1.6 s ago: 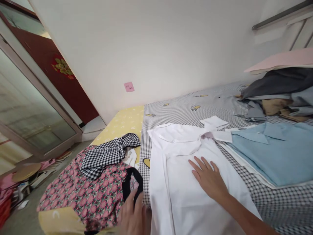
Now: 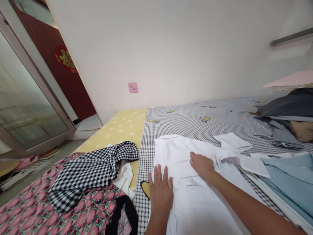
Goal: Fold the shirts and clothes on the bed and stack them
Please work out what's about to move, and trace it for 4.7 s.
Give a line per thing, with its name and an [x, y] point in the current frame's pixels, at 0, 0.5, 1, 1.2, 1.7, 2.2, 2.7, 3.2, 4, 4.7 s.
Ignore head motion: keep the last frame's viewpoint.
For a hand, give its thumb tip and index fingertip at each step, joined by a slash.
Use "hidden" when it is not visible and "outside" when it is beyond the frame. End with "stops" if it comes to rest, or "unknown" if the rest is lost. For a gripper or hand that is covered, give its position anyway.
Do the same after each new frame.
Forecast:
white long-sleeved shirt: [201, 186] [203, 185] [203, 188] [200, 190] [205, 207] [210, 222] [211, 227] [202, 202] [204, 200] [212, 206]
left hand: [167, 177]/[166, 167] [167, 177]/[163, 166] [167, 176]/[162, 165] [167, 175]/[163, 165] [167, 183]/[163, 171] outside/[161, 217] outside [176, 197]/[179, 180] [172, 195]/[168, 179] [172, 195]/[170, 179]
right hand: [195, 159]/[192, 161] [162, 162]/[158, 154] [167, 167]/[166, 156] [193, 197]/[185, 182] [210, 209]/[201, 191] [211, 210]/[203, 190] [213, 210]/[204, 191] [210, 206]/[203, 187] [236, 147]/[226, 142] [267, 153]/[264, 138]

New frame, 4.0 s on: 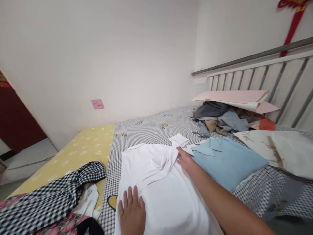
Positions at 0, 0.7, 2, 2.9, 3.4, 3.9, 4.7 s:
right hand: [177, 145]/[173, 143] [182, 145]/[184, 137] [152, 162]/[153, 158] [117, 204]/[117, 184] [107, 172]/[102, 167] [162, 150]/[163, 146] [136, 188]/[134, 178]

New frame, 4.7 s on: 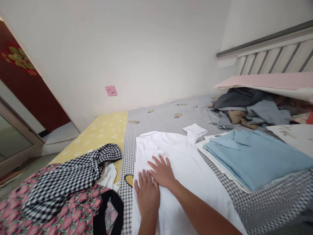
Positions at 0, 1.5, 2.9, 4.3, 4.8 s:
white long-sleeved shirt: [179, 178] [174, 173] [176, 172] [176, 203] [177, 212]
left hand: [151, 181]/[148, 171] [151, 179]/[147, 169] [149, 179]/[146, 171] [185, 224]/[189, 212] outside/[190, 222]
right hand: [150, 170]/[148, 161] [153, 168]/[153, 153] [203, 124]/[197, 125] [246, 224]/[225, 215] outside

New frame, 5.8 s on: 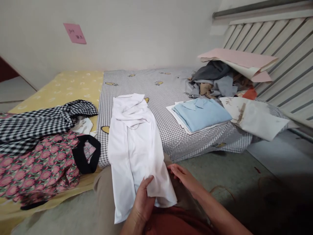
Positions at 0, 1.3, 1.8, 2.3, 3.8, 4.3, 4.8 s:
white long-sleeved shirt: [137, 147] [142, 148] [143, 148] [143, 150] [141, 155] [140, 148] [140, 141]
left hand: [154, 177]/[153, 173] [126, 174]/[122, 174] [107, 169]/[105, 170] [124, 167]/[123, 171] [114, 203]/[114, 208] unknown
right hand: [169, 167]/[167, 171] [183, 168]/[181, 173] [164, 170]/[165, 159] [164, 169]/[165, 159] [171, 174]/[168, 165] [182, 160]/[178, 157] [164, 123]/[161, 122]

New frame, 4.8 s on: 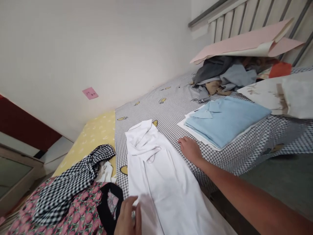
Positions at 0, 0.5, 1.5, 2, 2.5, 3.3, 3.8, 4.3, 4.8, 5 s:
white long-sleeved shirt: [161, 178] [161, 167] [160, 176] [160, 177] [158, 172] [157, 166] [158, 168] [156, 165] [156, 169] [159, 171]
left hand: [138, 202]/[137, 198] [150, 149]/[149, 145] [185, 172]/[185, 159] outside/[243, 231] unknown

